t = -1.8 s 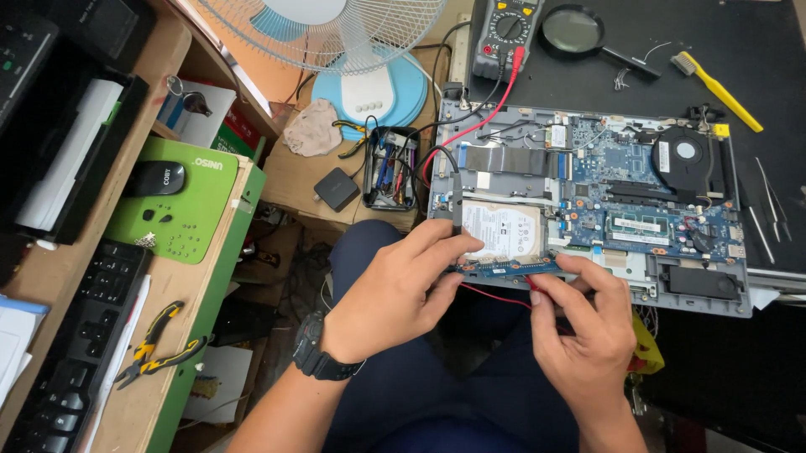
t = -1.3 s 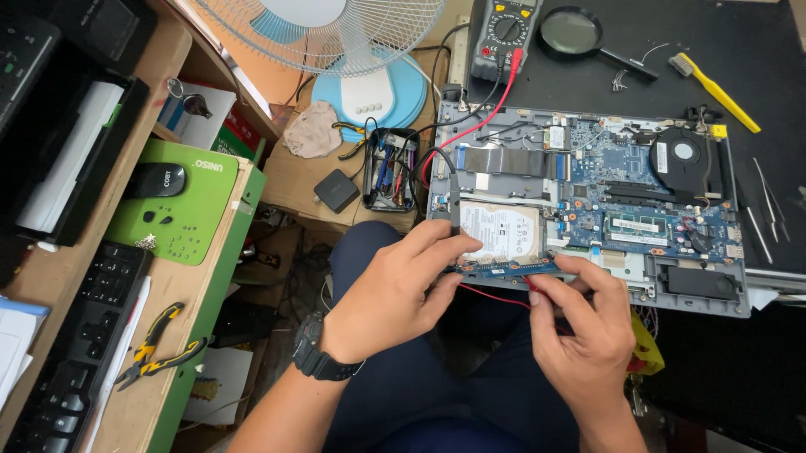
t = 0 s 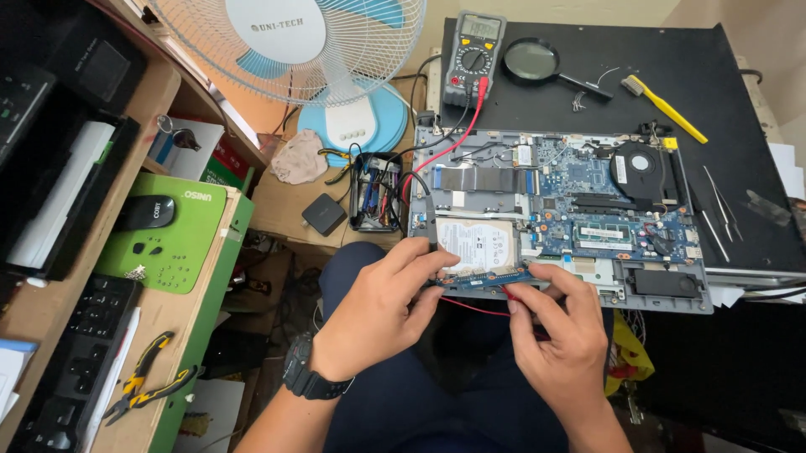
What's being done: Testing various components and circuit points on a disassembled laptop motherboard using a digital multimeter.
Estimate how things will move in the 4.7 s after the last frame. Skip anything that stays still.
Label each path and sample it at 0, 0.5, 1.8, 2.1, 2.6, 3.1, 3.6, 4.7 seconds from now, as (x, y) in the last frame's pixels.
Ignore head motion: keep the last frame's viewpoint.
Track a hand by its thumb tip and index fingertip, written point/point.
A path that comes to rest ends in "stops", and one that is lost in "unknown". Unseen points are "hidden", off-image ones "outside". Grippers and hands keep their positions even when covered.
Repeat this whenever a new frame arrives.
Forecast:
small blue circuit board: (484, 279) (485, 278) (483, 262) (484, 265) (495, 275) (503, 323) (490, 336) (490, 335)
red multimeter probe: (510, 294) (509, 294) (519, 280) (519, 277) (580, 313) (572, 337) (563, 353) (557, 346)
black multimeter probe: (432, 234) (431, 233) (428, 245) (426, 243) (423, 244) (424, 286) (411, 291) (416, 291)
left hand: (436, 287)/(455, 258) (435, 287)/(453, 258) (444, 266)/(451, 240) (442, 264)/(446, 231) (440, 277)/(441, 238) (442, 325)/(443, 275) (428, 328)/(432, 280) (430, 332)/(436, 283)
right hand: (517, 299)/(510, 287) (517, 297)/(510, 285) (523, 285)/(514, 267) (520, 284)/(509, 264) (534, 288)/(553, 254) (517, 328)/(527, 281) (495, 350)/(500, 315) (501, 335)/(500, 312)

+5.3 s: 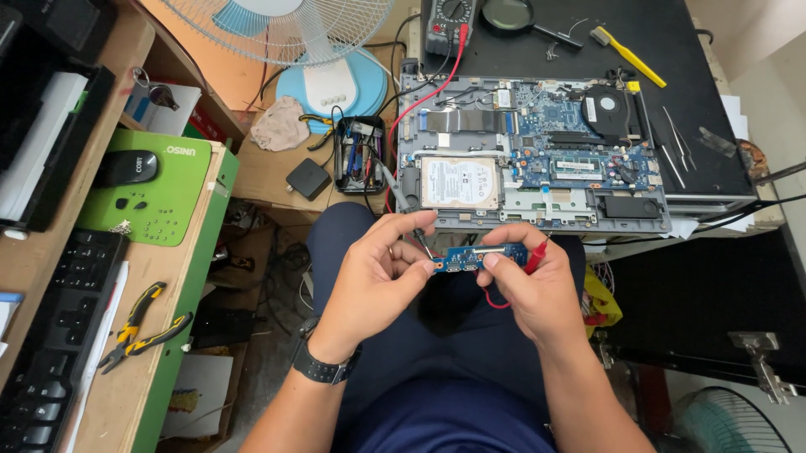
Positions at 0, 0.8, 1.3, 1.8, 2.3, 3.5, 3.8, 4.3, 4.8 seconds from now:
small blue circuit board: (480, 258) (481, 257) (485, 249) (524, 154) (484, 146) stops
red multimeter probe: (536, 255) (533, 248) (559, 254) (583, 194) (521, 169) (536, 197) (533, 202) stops
black multimeter probe: (413, 224) (414, 222) (399, 219) (356, 215) (365, 203) (366, 212) (370, 217) (359, 214) (354, 213)
left hand: (427, 266)/(433, 218) (431, 265)/(433, 215) (420, 257)/(417, 212) (378, 244)/(387, 234) (380, 227)/(387, 209) (376, 229)/(384, 223) (382, 234)/(389, 237) (370, 230)/(367, 200) (376, 230)/(381, 216)
right hand: (487, 257)/(487, 241) (490, 254)/(490, 240) (507, 252)/(506, 233) (530, 178)/(547, 144) (485, 176)/(503, 138) (508, 201)/(509, 175) (505, 198)/(504, 186) (506, 193)/(504, 198) (506, 194)/(503, 200)

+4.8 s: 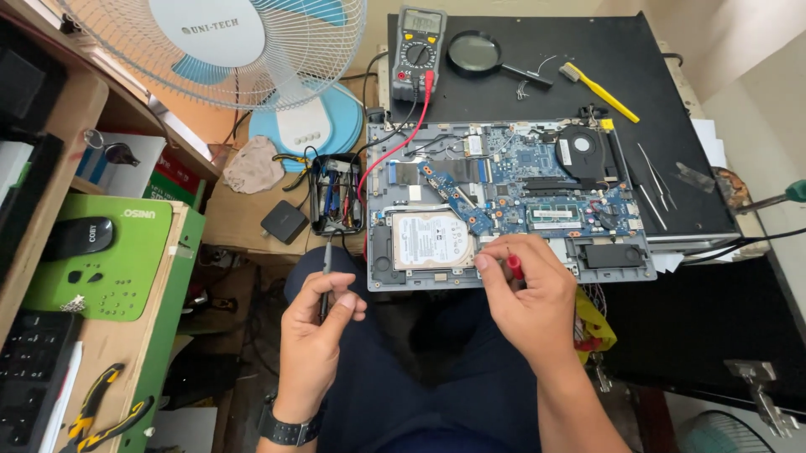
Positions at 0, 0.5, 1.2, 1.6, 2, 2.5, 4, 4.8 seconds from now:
small blue circuit board: (458, 199) (453, 192) (434, 188) (404, 204) (359, 208) (353, 197) (397, 161) (418, 155)
red multimeter probe: (515, 267) (507, 224) (467, 197) (433, 211) (449, 166) (405, 158) (458, 162) (455, 170)
black multimeter probe: (326, 279) (329, 257) (349, 206) (357, 178) (304, 179) (308, 177) hidden hidden
black ribbon cable with blue ends: (447, 170) (447, 170) (447, 170) (447, 170) (447, 170) (404, 176) (436, 180) (437, 182)
left hand: (351, 296)/(355, 280) (343, 282)/(352, 255) (370, 231)/(375, 206) (381, 205)/(389, 187) (331, 201)/(349, 181) (321, 186)/(351, 173) (403, 189)/(388, 138) (410, 183)/(407, 129)
right hand: (484, 256)/(481, 262) (472, 221)/(473, 205) (433, 212)/(437, 181) (401, 226)/(399, 194) (421, 170)/(412, 164) (401, 178)/(401, 158) (438, 170)/(430, 166) (437, 177)/(429, 176)

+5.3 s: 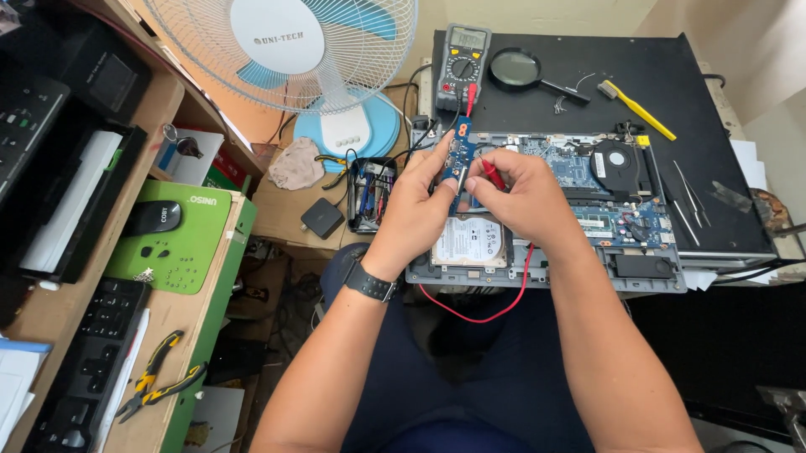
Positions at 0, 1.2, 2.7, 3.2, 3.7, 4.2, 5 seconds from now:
black ribbon cable with blue ends: (472, 184) (472, 195) (481, 195) stops
right hand: (478, 183)/(468, 178) (475, 186)/(474, 173) (479, 178)/(478, 164) (477, 175)/(481, 163) stops

